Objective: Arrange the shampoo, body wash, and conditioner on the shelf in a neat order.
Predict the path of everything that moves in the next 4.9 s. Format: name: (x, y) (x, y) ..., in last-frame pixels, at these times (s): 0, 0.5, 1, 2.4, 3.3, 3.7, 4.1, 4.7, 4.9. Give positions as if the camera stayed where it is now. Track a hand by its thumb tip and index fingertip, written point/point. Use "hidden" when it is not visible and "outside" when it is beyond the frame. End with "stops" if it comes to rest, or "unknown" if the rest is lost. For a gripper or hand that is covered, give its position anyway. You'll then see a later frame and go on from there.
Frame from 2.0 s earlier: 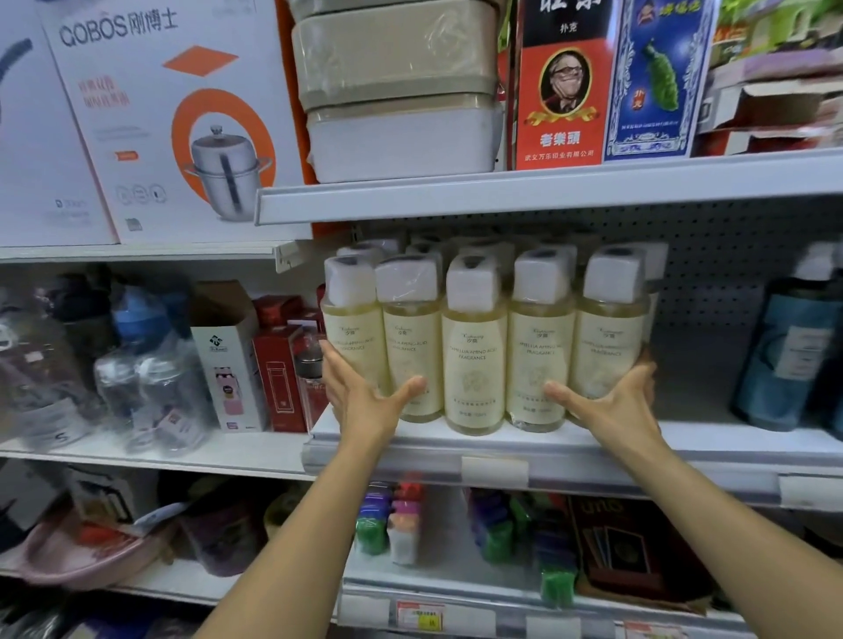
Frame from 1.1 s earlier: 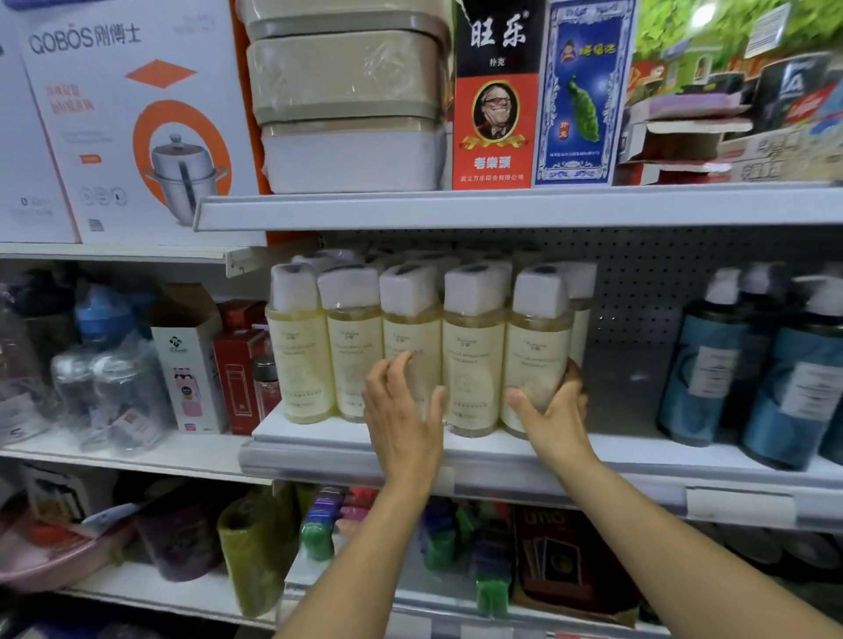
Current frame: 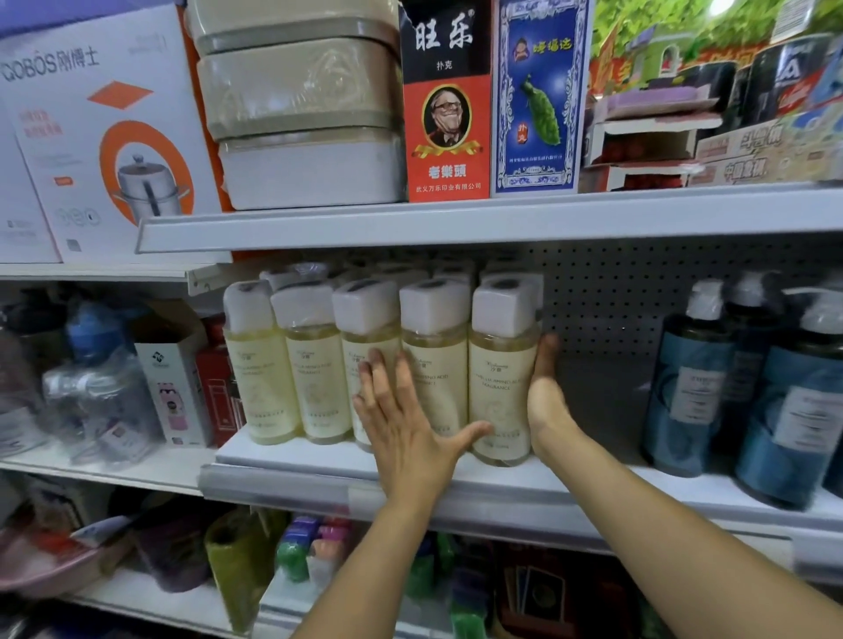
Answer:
left hand: (493, 423)/(396, 351) (504, 414)/(391, 349) (515, 405)/(388, 349) (512, 405)/(393, 354) (431, 419)/(374, 371) (288, 409)/(234, 354) (289, 403)/(238, 348) (300, 402)/(274, 353) (301, 406)/(274, 353)
right hand: (553, 332)/(504, 355) (558, 329)/(505, 349) (550, 301)/(504, 321) (548, 335)/(507, 366) (456, 414)/(516, 362) (365, 430)/(353, 360) (366, 422)/(362, 347) (369, 420)/(348, 349) (340, 413)/(291, 384)

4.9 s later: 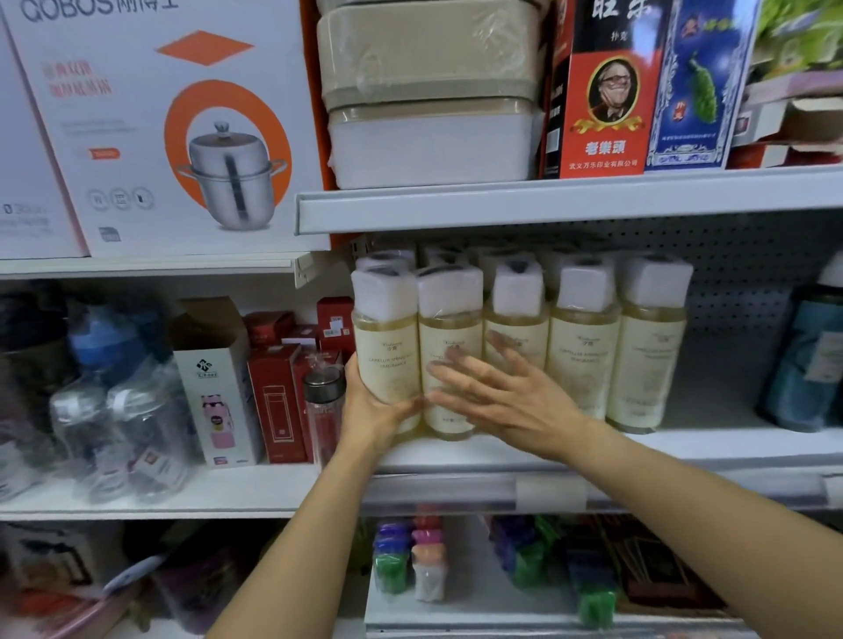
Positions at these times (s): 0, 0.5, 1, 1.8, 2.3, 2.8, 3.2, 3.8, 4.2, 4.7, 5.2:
left hand: (435, 404)/(379, 350) (428, 407)/(371, 353) (597, 400)/(510, 319) (603, 394)/(557, 316) (607, 390)/(562, 315) (539, 403)/(487, 364) (550, 407)/(498, 370) (438, 379)/(358, 346) (419, 391)/(366, 357) (416, 393)/(365, 366) (422, 394)/(367, 364)
right hand: (475, 408)/(430, 380) (493, 399)/(437, 380) (600, 368)/(669, 305) (639, 332)/(650, 309) (631, 331)/(625, 308) (620, 379)/(634, 347) (620, 375)/(641, 348) (568, 289)/(571, 241) (576, 293)/(571, 255) (500, 308)/(491, 257) (450, 312)/(438, 246)

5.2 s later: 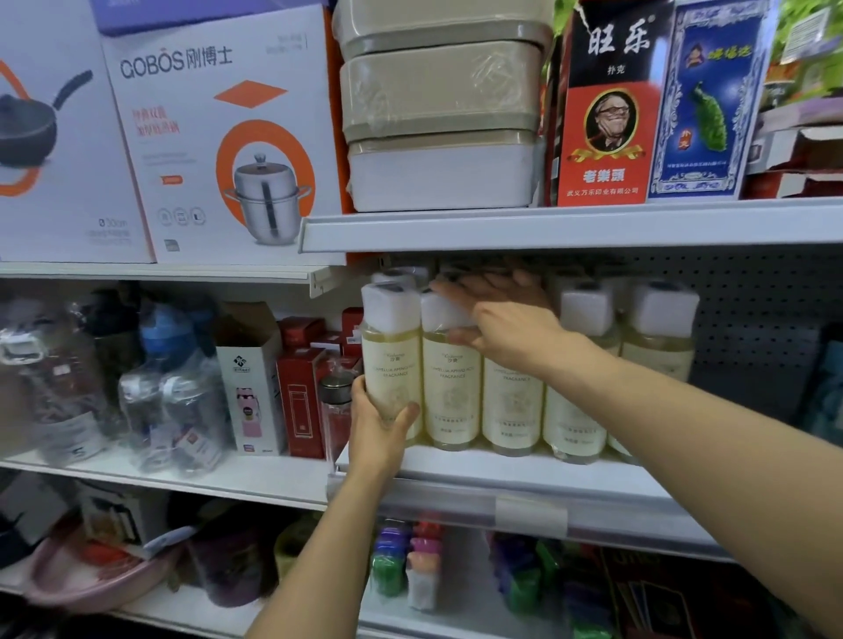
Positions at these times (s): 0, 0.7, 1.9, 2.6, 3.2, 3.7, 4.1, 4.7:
teal pump bottle: (827, 389) (827, 389) (827, 389) (827, 389) (833, 396) (771, 384) (810, 372) (757, 338)
teal pump bottle: outside outside outside outside outside outside (833, 412) (771, 398)
left hand: (417, 404)/(370, 370) (415, 401)/(371, 370) (642, 445)/(562, 409) (829, 457)/(771, 415) outside/(819, 429) (812, 436)/(743, 395) outside/(809, 417) (793, 459)/(765, 430)
right hand: (438, 328)/(433, 266) (572, 344)/(668, 298) (717, 479)/(719, 407) outside outside outside (819, 479)/(833, 430) (774, 469)/(765, 424)

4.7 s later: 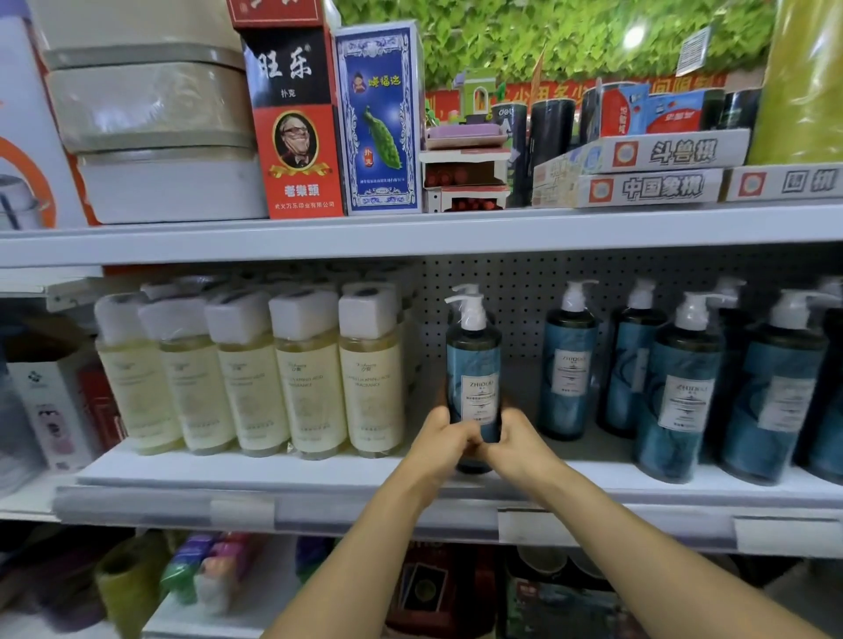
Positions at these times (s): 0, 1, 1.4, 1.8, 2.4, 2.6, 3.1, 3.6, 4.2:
teal pump bottle: (457, 336) (468, 327) stops
teal pump bottle: (474, 389) (449, 379) stops
teal pump bottle: (568, 369) (568, 369) (568, 369) (568, 369) (571, 344) (572, 334) (562, 341) (525, 327) (499, 321)
teal pump bottle: (678, 395) (678, 395) (678, 395) (675, 392) (590, 390) (590, 389) (580, 389) (536, 381) (502, 378)
left hand: (475, 443)/(470, 418) (445, 402)/(414, 381) (591, 430)/(564, 388) (668, 450)/(628, 399) (584, 394)/(542, 391) (563, 366)/(593, 381) (480, 391)/(420, 370) (477, 368)/(449, 356) (486, 392)/(454, 362)
right hand: (461, 453)/(464, 412) (478, 421)/(493, 371) (628, 415)/(645, 376) (686, 423)/(711, 394) (598, 395)/(610, 380) (571, 392)/(575, 384) (555, 420)/(569, 385) (511, 406)/(534, 371) (481, 416)/(502, 364)

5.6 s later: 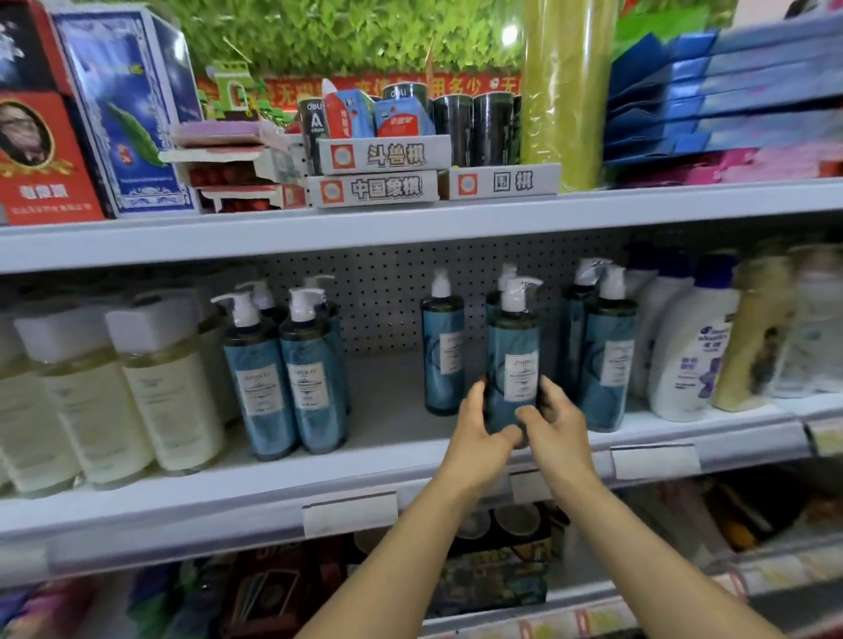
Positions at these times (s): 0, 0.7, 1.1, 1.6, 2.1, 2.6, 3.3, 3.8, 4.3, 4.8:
teal pump bottle: (444, 349) (434, 333) (433, 329) (413, 326) (362, 323) (346, 316) (379, 317) stops
teal pump bottle: (514, 369) (460, 368) (460, 368) (434, 368) (383, 370) (366, 371) stops
teal pump bottle: (607, 356) (607, 356) (607, 356) (607, 356) (607, 356) (607, 356) (607, 356) (612, 355) (539, 361) (526, 359)
left hand: (522, 434)/(488, 378) (441, 373)/(438, 376) (408, 362)/(401, 352) (326, 365)/(219, 360) (321, 380)/(231, 357) (318, 381)/(231, 358) (457, 381)/(442, 351) (606, 380)/(575, 349) (548, 388)/(520, 360) (522, 338)/(527, 357)
right hand: (521, 412)/(528, 373) (443, 372)/(461, 343) (429, 392)/(453, 352) (406, 390)/(428, 357) (353, 396)/(382, 355) (331, 407)/(366, 355) (495, 373)/(504, 350) (620, 362)/(642, 340) (544, 392)/(556, 360) (512, 397)/(507, 354)

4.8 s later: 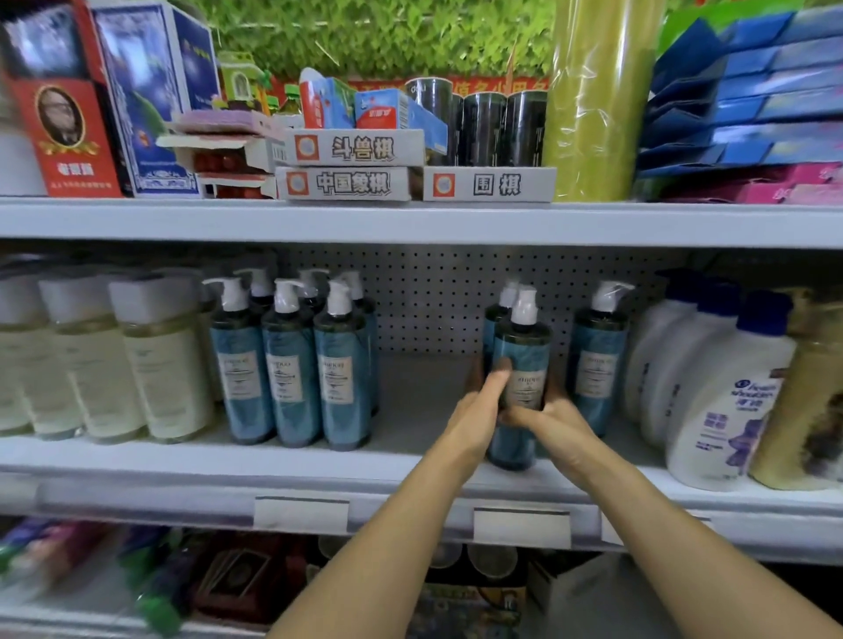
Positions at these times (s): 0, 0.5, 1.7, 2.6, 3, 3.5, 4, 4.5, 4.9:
teal pump bottle: (497, 329) (461, 327) (402, 306) (410, 303) stops
teal pump bottle: (519, 385) (475, 380) (399, 376) stops
teal pump bottle: (595, 366) (595, 366) (595, 366) (595, 366) (595, 366) (572, 366) (456, 377) (446, 377) (447, 379)
left hand: (511, 361)/(522, 383) (444, 344)/(476, 360) (284, 368)/(247, 365) (295, 377)/(205, 353) (336, 369)/(250, 349) (371, 381)/(263, 367) (384, 390)/(268, 356) stops
right hand: (495, 424)/(502, 375) (447, 417)/(472, 360) (423, 333)/(406, 357) (373, 396)/(427, 355) (545, 391)/(596, 364) (541, 402)/(573, 374) (428, 420)/(466, 387) (417, 419)/(451, 389) (418, 420)/(453, 391)

